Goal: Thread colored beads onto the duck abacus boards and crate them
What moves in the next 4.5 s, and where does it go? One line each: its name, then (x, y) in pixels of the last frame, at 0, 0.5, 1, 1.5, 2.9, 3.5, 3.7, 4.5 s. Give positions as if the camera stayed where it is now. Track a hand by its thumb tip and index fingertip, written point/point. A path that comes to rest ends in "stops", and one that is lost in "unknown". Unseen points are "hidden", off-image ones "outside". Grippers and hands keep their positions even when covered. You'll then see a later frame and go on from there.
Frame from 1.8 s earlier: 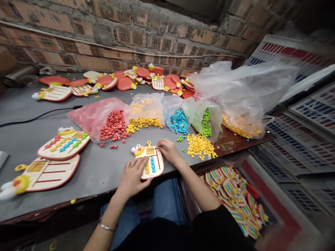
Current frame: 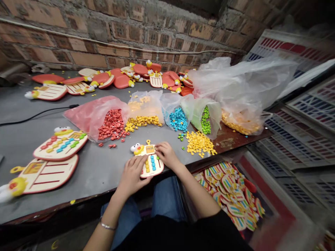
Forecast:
green bead: (157, 148) (158, 160) stops
green bead: hidden (177, 146) (156, 147) (159, 160) stops
right hand: (156, 152)/(155, 154) (177, 148)/(175, 147) (156, 147)/(154, 149) (158, 150)/(159, 152) (184, 151)/(180, 150) (178, 150)/(176, 152) (163, 147)/(161, 149) (155, 150)/(155, 146)

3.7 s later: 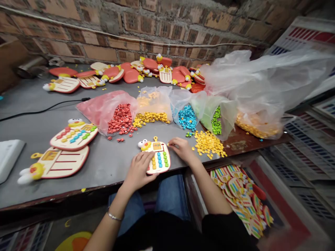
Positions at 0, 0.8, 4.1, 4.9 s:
duck abacus board: (111, 71) (111, 71) (131, 77) (147, 141)
left hand: (155, 171)/(155, 153) (156, 172)/(156, 153) (125, 84)/(123, 79) (141, 132)/(140, 120)
right hand: (170, 145)/(168, 147) (162, 148)/(162, 143) unknown

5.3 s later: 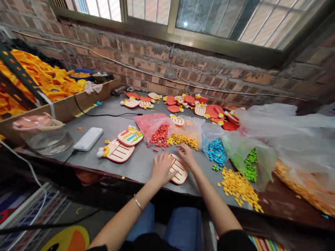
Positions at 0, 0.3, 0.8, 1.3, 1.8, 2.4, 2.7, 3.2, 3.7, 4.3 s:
red bead: hidden hidden (177, 156) (179, 159) (173, 166) (170, 179) stops
red bead: hidden hidden hidden hidden hidden hidden (170, 149) (183, 161) (169, 167) (170, 175)
left hand: (178, 171)/(177, 158) (178, 194)/(182, 179) (173, 188)/(167, 166) (169, 184)/(162, 159) (168, 185)/(166, 160) (169, 185)/(168, 162) (171, 186)/(169, 162) (171, 185)/(169, 161) stops
right hand: (178, 150)/(175, 148) (168, 145)/(165, 145) (177, 157)/(177, 157) (179, 159)/(177, 162) (175, 165)/(174, 168) (158, 150)/(155, 150) (170, 149)/(168, 149) (183, 162)/(182, 165) (168, 169)/(165, 162) (161, 147)/(160, 148)

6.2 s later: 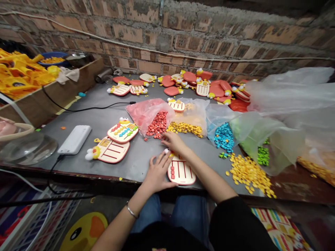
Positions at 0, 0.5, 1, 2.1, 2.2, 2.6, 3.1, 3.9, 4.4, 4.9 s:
red bead: (162, 139) (188, 146) (189, 155) (173, 164) (173, 164) hidden hidden hidden hidden hidden
yellow bead: hidden hidden hidden hidden (180, 133) (191, 154) (186, 159) (180, 177) stops
yellow bead: hidden hidden hidden hidden hidden hidden hidden (174, 134) (187, 154) (176, 165)
left hand: (177, 184)/(173, 157) (176, 183)/(174, 155) (176, 182)/(173, 154) (175, 182)/(175, 159) (176, 183)/(175, 159) (180, 181)/(177, 156) (180, 181)/(176, 156) (179, 180)/(176, 156) (180, 181)/(178, 169) (178, 178)/(179, 164)
right hand: (163, 142)/(162, 140) (187, 145)/(186, 144) (190, 155)/(187, 158) (173, 133)/(169, 130) (178, 136)/(177, 135) (189, 154)/(188, 154) (186, 162)/(182, 158) (176, 140)/(173, 140) (188, 156)/(186, 157) (178, 164)/(177, 168)

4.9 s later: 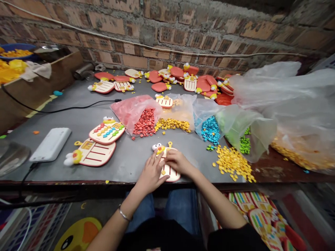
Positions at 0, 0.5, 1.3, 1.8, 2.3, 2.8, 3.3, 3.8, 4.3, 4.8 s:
yellow bead: (165, 161) (166, 164) (167, 169) stops
yellow bead: hidden (163, 129) (178, 152) (167, 160) (168, 165) stops
yellow bead: hidden hidden hidden hidden hidden (181, 135) (177, 153) (171, 162) stops
blue bead: hidden hidden hidden hidden hidden hidden hidden hidden (208, 134) (180, 150)
left hand: (167, 174)/(167, 161) (168, 183)/(166, 168) (170, 181)/(166, 166) (169, 182)/(167, 160) (169, 181)/(167, 161) (170, 183)/(167, 163) (169, 181)/(167, 162) (167, 181)/(167, 158) (170, 179)/(170, 161) (172, 178)/(171, 159)
right hand: (166, 161)/(165, 164) (164, 133)/(161, 135) (178, 155)/(177, 157) (168, 159)/(166, 162) (181, 137)/(177, 134) (182, 138)/(179, 137) (178, 155)/(176, 158) (175, 157)/(173, 154) (206, 138)/(201, 136) (179, 150)/(178, 152)

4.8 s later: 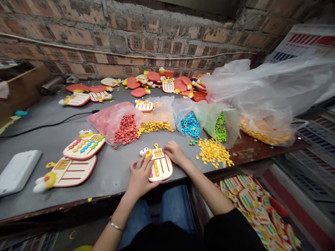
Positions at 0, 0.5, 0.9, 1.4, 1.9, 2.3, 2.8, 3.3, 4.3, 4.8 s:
blue bead: (164, 150) (160, 160) (163, 173) stops
blue bead: hidden hidden (195, 142) (172, 149) (162, 154) (160, 162) (159, 167) stops
blue bead: hidden hidden hidden hidden hidden hidden (188, 128) (165, 150) (162, 166) (162, 166)
blue bead: hidden hidden hidden hidden hidden hidden hidden hidden (184, 128) (163, 149)
right hand: (163, 150)/(162, 152) (160, 163)/(158, 159) (196, 142)/(192, 141) (172, 149)/(171, 147) (165, 156)/(164, 158) (164, 160)/(161, 154) (185, 133)/(182, 134) (164, 151)/(164, 154) (186, 133)/(183, 132) (164, 150)/(163, 154)

